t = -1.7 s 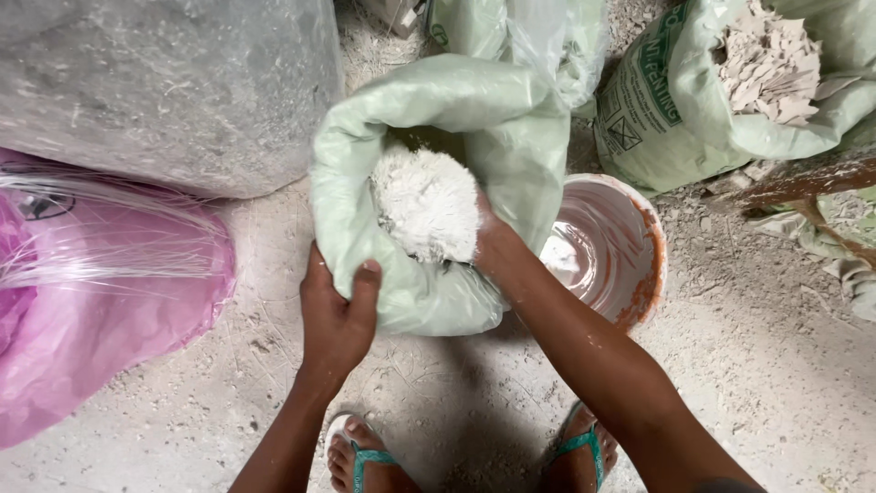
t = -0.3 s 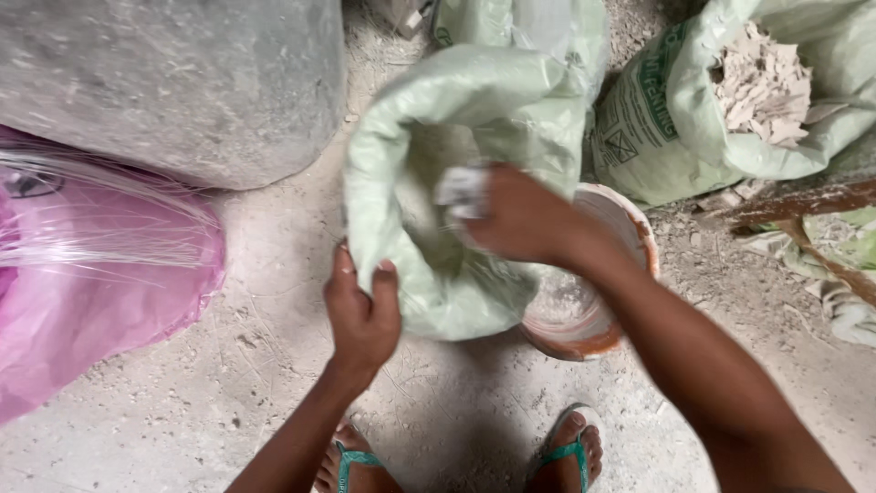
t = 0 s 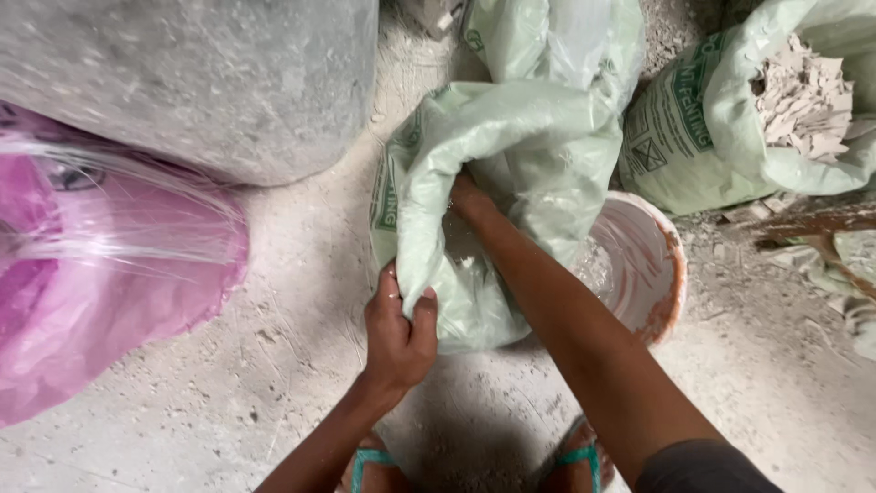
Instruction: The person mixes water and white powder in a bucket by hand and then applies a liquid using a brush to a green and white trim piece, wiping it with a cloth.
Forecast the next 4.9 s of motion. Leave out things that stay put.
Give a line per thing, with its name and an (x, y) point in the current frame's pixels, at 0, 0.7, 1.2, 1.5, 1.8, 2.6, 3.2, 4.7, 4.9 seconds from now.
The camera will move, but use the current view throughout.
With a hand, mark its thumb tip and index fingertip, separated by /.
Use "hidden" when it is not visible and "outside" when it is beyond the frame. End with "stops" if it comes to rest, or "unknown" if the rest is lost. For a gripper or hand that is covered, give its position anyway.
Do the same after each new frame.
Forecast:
pale green sack of white powder: (486, 216) (494, 205) (484, 193) (482, 189) (496, 197) (490, 209) (496, 215) (488, 193) (488, 193)
left hand: (427, 286)/(418, 259) (412, 271)/(404, 242) (401, 262)/(390, 236) (397, 264)/(386, 232) (414, 264)/(397, 232) (418, 262)/(408, 255) (422, 270)/(412, 254) (392, 235)/(382, 232) (392, 238)/(382, 233)
right hand: (410, 208)/(410, 214) (442, 205)/(427, 225) (531, 224)/(516, 241) (616, 240)/(603, 256) (604, 232)/(593, 237) (444, 241)/(455, 246) (417, 208)/(429, 211) (591, 258)/(585, 261) (596, 279)/(609, 278)

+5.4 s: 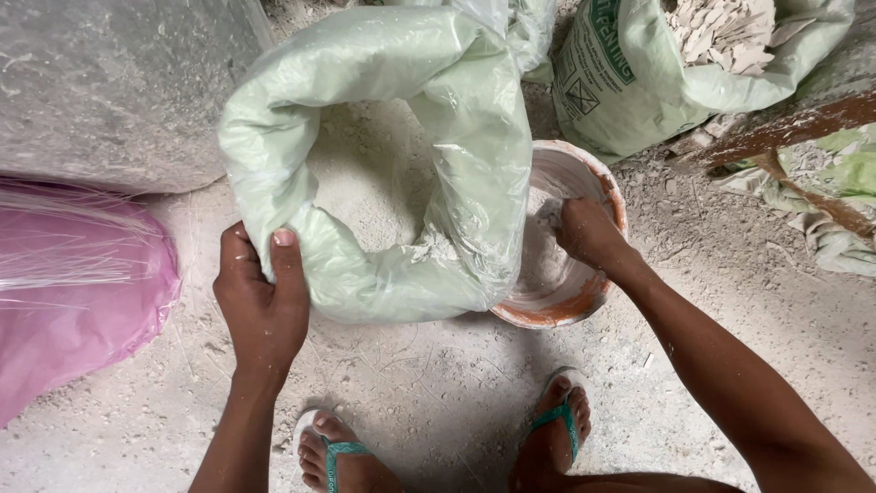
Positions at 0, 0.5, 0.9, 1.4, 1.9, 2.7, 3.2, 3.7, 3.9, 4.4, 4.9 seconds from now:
pale green sack of white powder: (379, 166) (381, 167) (381, 168) (361, 146) (304, 130) (311, 126) (381, 136) (383, 141) (383, 137) (368, 133) (352, 116)
left hand: (271, 233)/(269, 229) (273, 234)/(269, 231) (275, 235)/(271, 229) (247, 211)/(260, 212) (174, 184)/(182, 180) (273, 227)/(205, 180) (371, 278)/(341, 237) (366, 270)/(338, 232) (361, 266)/(334, 227) (338, 252)/(308, 212) (336, 271)/(319, 257)
right hand: (556, 230)/(567, 230) (530, 258)/(540, 255) (546, 223)/(543, 218) (448, 176)/(468, 145) (521, 90)/(503, 96) (543, 191)/(542, 200) (373, 200)/(372, 204) (334, 168)/(341, 174) (348, 147)/(349, 161) (537, 228)/(530, 223) (565, 218)/(571, 230)

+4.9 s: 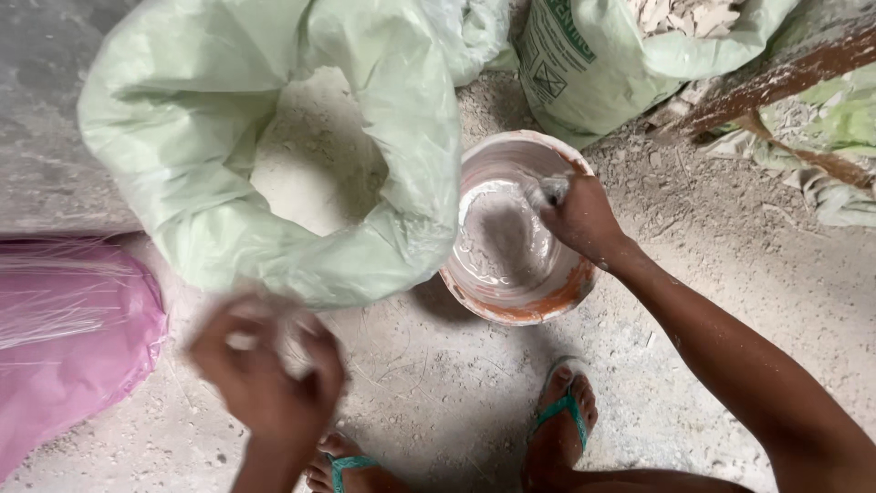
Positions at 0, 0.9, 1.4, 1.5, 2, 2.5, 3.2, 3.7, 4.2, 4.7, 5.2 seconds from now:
white and orange mixing bucket: (516, 227) (521, 217) (515, 223) (508, 231) (508, 229) (524, 224) (519, 224) (509, 228) (588, 284) hidden hidden
left hand: (283, 305)/(263, 293) (461, 264)/(439, 264) (471, 272)/(459, 288) (468, 277)/(465, 277) (463, 285)/(465, 287) (466, 279)/(468, 286) (461, 279)/(462, 282) (468, 280)/(469, 289) (501, 375)/(490, 337) unknown
right hand: (538, 209)/(546, 221) (510, 273)/(509, 270) (526, 206)/(530, 194) (498, 181)/(504, 168) (308, 195)/(321, 190) (291, 137)/(287, 161) (516, 201)/(507, 189) (533, 246)/(516, 196) (711, 240)/(719, 234) unknown

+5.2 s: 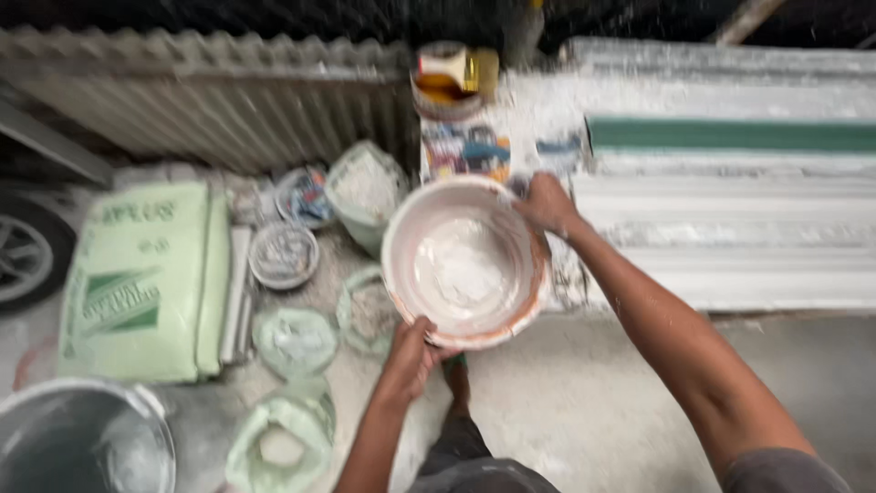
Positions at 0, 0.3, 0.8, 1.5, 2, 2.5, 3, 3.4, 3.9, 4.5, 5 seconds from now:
wide paintbrush with wooden handle: (458, 68) (458, 68) (458, 68) (445, 94) (436, 71) (461, 37) (449, 52) (542, 34) (686, 139) (623, 144) (605, 149)
left hand: (435, 324)/(432, 308) (440, 294)/(441, 281) (431, 154)/(388, 138) (451, 77)/(425, 91) (454, 69)/(439, 68) (472, 39)/(470, 30) (464, 54)/(464, 46) (560, 8)/(546, 5) (703, 143)/(709, 139) (632, 148)/(640, 149) (605, 150)/(613, 150)
right hand: (506, 201)/(514, 202) (499, 196)/(494, 187) (549, 149)/(542, 137) (579, 172)/(572, 165) (595, 151)/(584, 150) (636, 153)/(627, 152) (673, 165)/(663, 165) (692, 174)/(684, 172) (645, 184)/(643, 179) (537, 180)/(547, 163) (652, 214)/(650, 197)

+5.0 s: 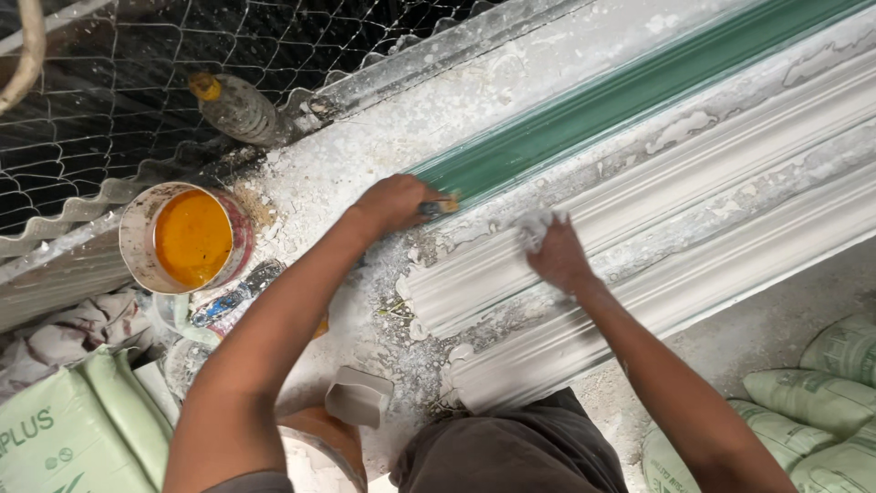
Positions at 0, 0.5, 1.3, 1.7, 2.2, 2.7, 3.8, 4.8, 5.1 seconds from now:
wide paintbrush with wooden handle: (435, 205) (508, 164) outside outside outside outside outside outside outside
left hand: (431, 218)/(444, 207) (514, 177)/(508, 170) (864, 3)/(835, 2) outside outside outside outside outside (771, 6)/outside
right hand: (525, 253)/(517, 229) (644, 199)/(636, 188) outside outside outside outside outside outside (873, 57)/(870, 35)

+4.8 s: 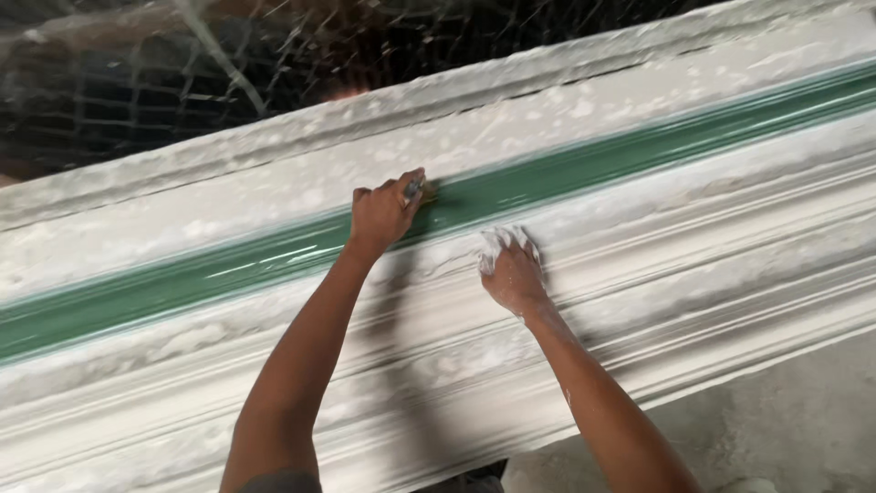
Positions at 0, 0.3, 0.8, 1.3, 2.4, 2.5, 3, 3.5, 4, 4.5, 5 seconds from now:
wide paintbrush with wooden handle: (416, 189) (316, 223) (48, 317) outside (370, 220) (407, 206) (592, 160) (744, 118) outside outside (719, 490)
left hand: (418, 198)/(420, 176) (310, 233)/(314, 207) (46, 320)/(56, 289) outside (381, 222)/(368, 211) (419, 208)/(404, 198) (598, 174)/(586, 147) (751, 123)/(732, 106) outside/(871, 65) outside (727, 467)/(682, 444)
right hand: (472, 263)/(493, 243) (366, 308)/(395, 279) (222, 344)/(254, 313) (134, 369)/(163, 338) (512, 290)/(535, 259) (559, 275)/(580, 246) (764, 201)/(768, 183) (854, 154)/(871, 149) outside outside (789, 274)/(760, 264)

